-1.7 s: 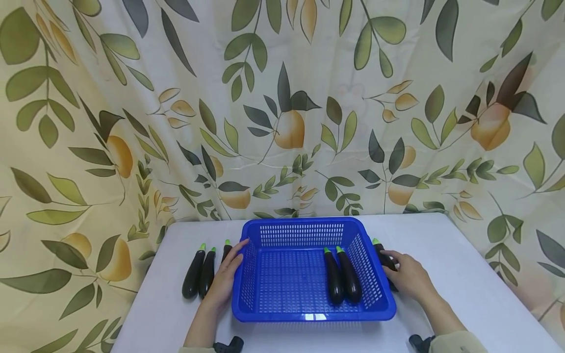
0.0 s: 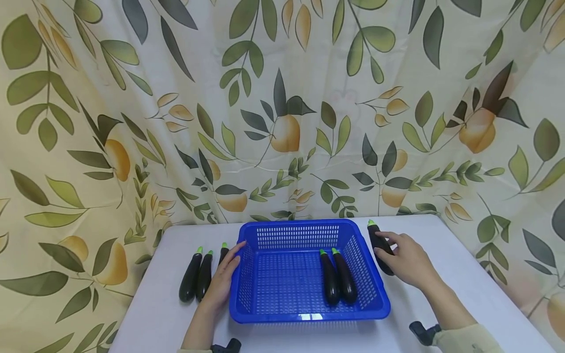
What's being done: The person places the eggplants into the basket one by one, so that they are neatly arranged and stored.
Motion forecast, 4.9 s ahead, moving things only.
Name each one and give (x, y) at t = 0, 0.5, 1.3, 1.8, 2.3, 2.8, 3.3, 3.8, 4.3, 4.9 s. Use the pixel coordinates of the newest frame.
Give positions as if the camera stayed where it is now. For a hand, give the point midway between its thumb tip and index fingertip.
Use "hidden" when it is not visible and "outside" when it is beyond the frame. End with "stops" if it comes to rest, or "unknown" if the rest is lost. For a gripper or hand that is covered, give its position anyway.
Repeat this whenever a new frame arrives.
dark purple eggplant with green stem: (381, 249) (376, 246) (363, 245) (355, 248) (343, 252) (335, 256) (328, 260) (323, 263) (320, 267) (318, 268)
right hand: (387, 242) (381, 239) (367, 237) (358, 242) (347, 247) (338, 252) (330, 255) (324, 260) (320, 261) (319, 262)

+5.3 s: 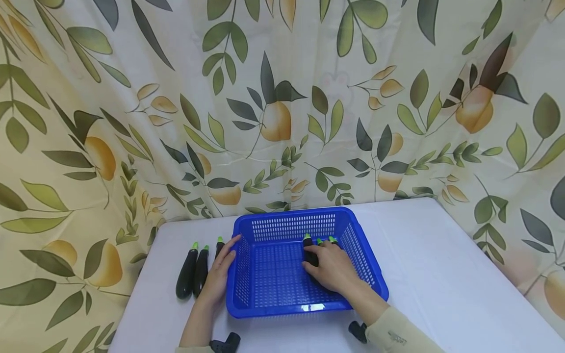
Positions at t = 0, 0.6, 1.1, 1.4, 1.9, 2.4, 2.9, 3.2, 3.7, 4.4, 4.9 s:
right hand: (314, 256) (312, 261) (312, 263) (313, 264) (313, 264) (313, 262) (316, 255) (318, 249) (334, 241) (361, 237) (369, 238)

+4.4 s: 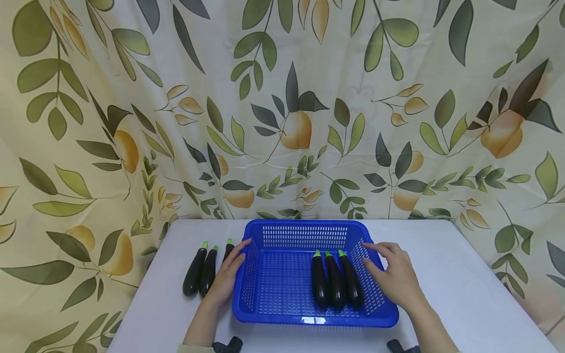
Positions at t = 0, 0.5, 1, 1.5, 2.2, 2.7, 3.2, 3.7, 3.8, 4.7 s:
dark purple eggplant with green stem: (227, 255) (227, 255) (227, 255) (227, 255) (227, 255) (227, 255) (227, 255) (227, 255) (227, 255) (236, 269)

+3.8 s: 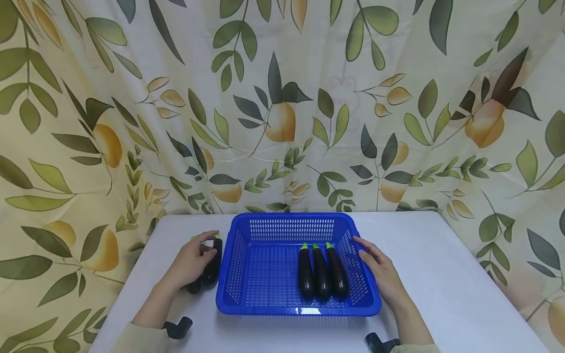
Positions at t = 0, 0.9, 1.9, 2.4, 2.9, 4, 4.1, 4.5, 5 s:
dark purple eggplant with green stem: (213, 264) (214, 261) (215, 259) (214, 254) (214, 251) (229, 252) (231, 251) (240, 255) (254, 259)
left hand: (227, 240) (234, 251) (234, 251) (231, 245) (231, 237) (245, 236) (248, 237) (257, 240) (270, 244)

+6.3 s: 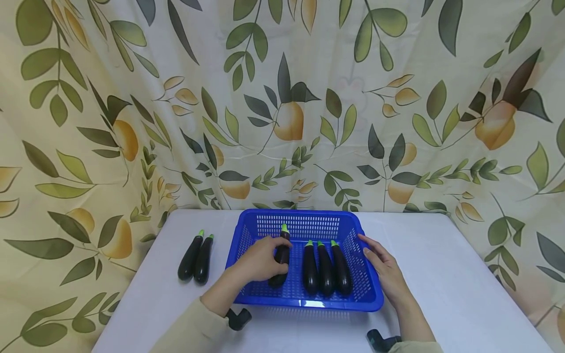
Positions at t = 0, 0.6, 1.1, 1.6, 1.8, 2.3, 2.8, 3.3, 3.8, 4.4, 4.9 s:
dark purple eggplant with green stem: (282, 258) (288, 263) (290, 265) stops

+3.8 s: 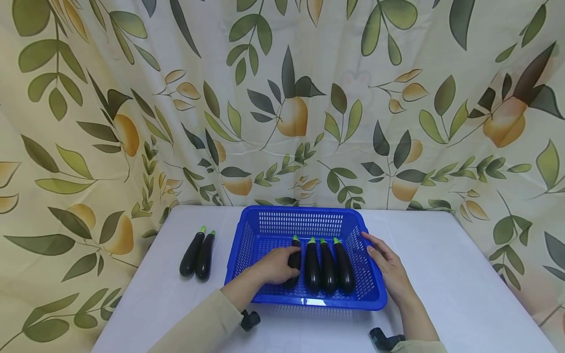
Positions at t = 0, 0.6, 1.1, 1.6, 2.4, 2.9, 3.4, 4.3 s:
left hand: (311, 260) (312, 260) (312, 261) (310, 258) (304, 249) (291, 236) (270, 229) (235, 227)

